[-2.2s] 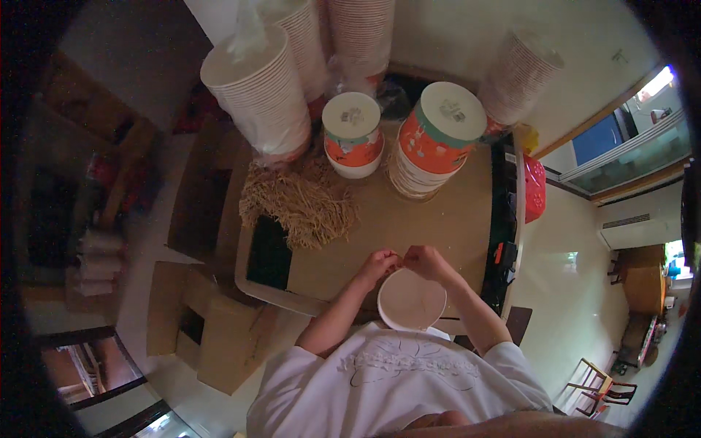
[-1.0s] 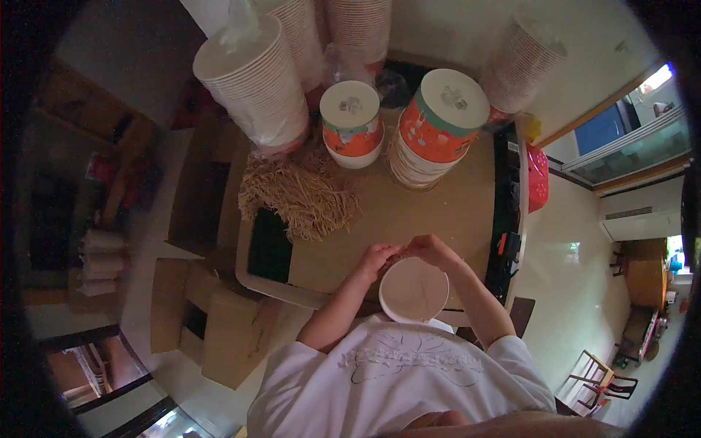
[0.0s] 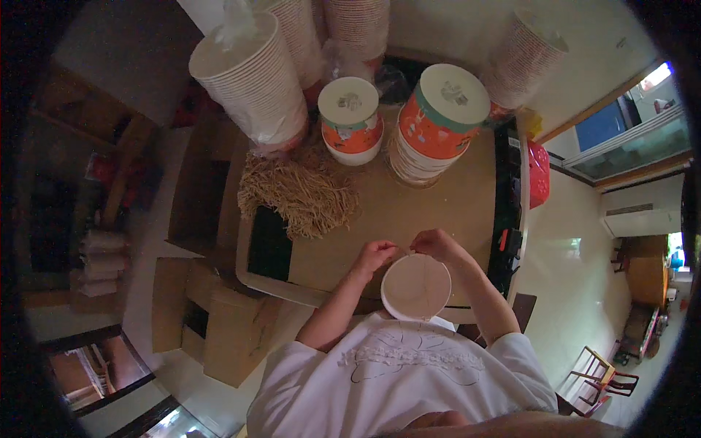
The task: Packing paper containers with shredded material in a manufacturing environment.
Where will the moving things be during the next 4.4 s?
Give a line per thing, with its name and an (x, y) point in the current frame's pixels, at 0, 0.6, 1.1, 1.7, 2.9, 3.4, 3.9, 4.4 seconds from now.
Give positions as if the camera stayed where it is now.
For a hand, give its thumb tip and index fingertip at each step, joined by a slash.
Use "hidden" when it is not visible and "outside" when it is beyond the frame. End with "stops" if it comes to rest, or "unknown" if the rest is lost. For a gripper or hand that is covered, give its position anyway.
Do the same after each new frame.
right hand: (415, 248)/(414, 250) (408, 251)/(409, 249) (409, 250)/(409, 247) (408, 251)/(409, 249) (589, 365)/(571, 377) (587, 399)/(571, 400) (501, 242)/(497, 228) (412, 250)/(413, 249)

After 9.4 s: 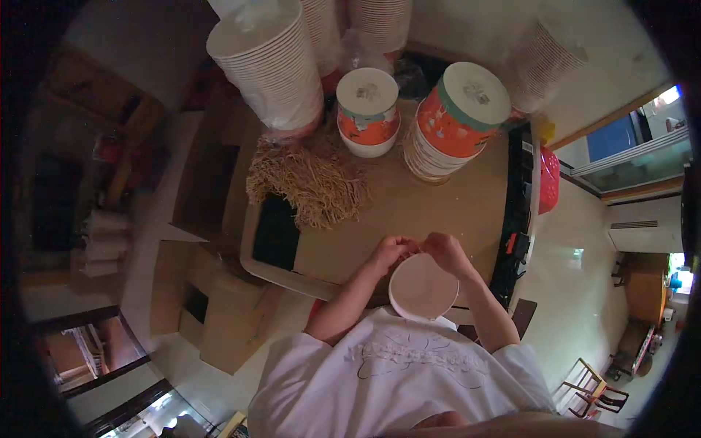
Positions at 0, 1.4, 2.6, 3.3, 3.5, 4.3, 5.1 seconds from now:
left hand: (414, 247)/(418, 245) (421, 250)/(423, 250) (422, 261)/(422, 259) (414, 265)/(414, 259) (402, 260)/(397, 261) (406, 255)/(398, 256) (395, 267)/(394, 272)
right hand: (425, 248)/(426, 247) (428, 240)/(429, 243) (429, 242)/(429, 245) (447, 283)/(449, 277) (464, 284)/(469, 277) (460, 274)/(456, 287) (452, 282)/(447, 286)

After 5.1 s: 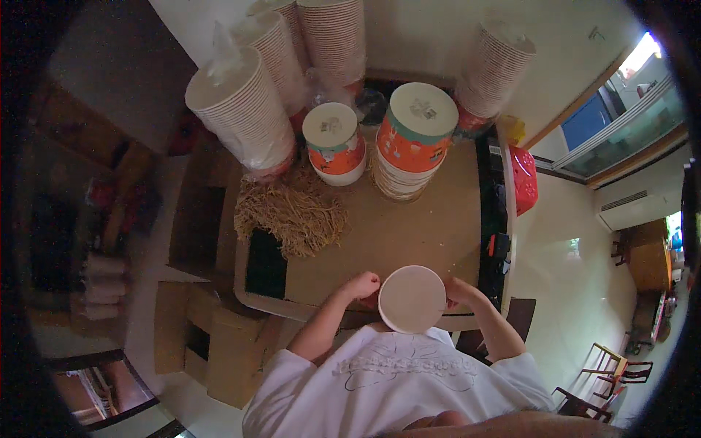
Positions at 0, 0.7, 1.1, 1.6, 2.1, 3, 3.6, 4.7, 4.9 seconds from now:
orange and teal paper tub: (412, 299) (494, 122) (458, 94) (449, 107) (433, 120) (424, 121) (427, 122) (421, 122) (420, 124)
left hand: (380, 284)/(380, 289) (410, 128)/(410, 99) (397, 91)/(402, 79) (390, 101)/(393, 92) (383, 123)/(388, 107) (395, 169)/(393, 166) (378, 148)/(377, 143) (428, 145)/(437, 126) (425, 143)/(435, 127)
right hand: (439, 291)/(435, 296) (528, 169)/(529, 144) (491, 125)/(489, 110) (480, 135)/(481, 122) (465, 144)/(467, 127) (458, 131)/(453, 124) (458, 128)/(453, 124) (458, 149)/(457, 145) (450, 147)/(448, 142)

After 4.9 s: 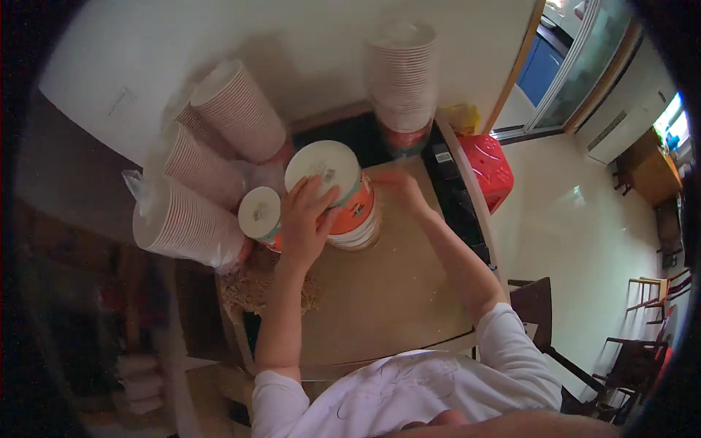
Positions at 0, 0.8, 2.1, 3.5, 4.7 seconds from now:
orange and teal paper tub: (263, 217) (263, 217) (276, 213) (262, 219) (262, 213)
left hand: (334, 210)/(337, 191) (302, 229)/(292, 211) (266, 241)/(267, 244) (258, 238)/(257, 236) (263, 238)/(262, 238)
right hand: (380, 187)/(377, 182) (395, 203)/(394, 199) (318, 238)/(321, 239) (318, 233)/(316, 231) (310, 233)/(313, 237)

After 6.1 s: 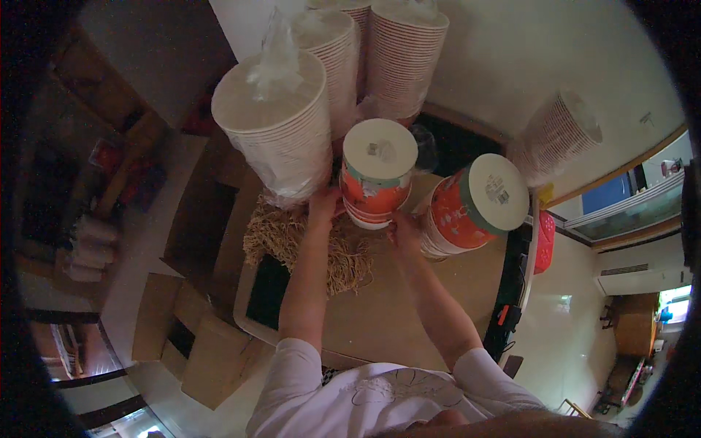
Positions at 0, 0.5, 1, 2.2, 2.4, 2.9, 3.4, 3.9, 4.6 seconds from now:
orange and teal paper tub: (378, 164) (357, 244) (420, 314) (426, 323) stops
left hand: (340, 190)/(341, 190) (319, 243)/(319, 235) (444, 431)/(459, 428) outside outside outside outside outside (316, 268)/(315, 265)
right hand: (395, 213)/(398, 218) (413, 263)/(411, 253) (434, 351)/(436, 345) (424, 359)/(422, 355) (424, 360)/(422, 357) (423, 358)/(421, 355) (423, 355)/(422, 352) (432, 355)/(429, 352) (426, 333)/(423, 328)

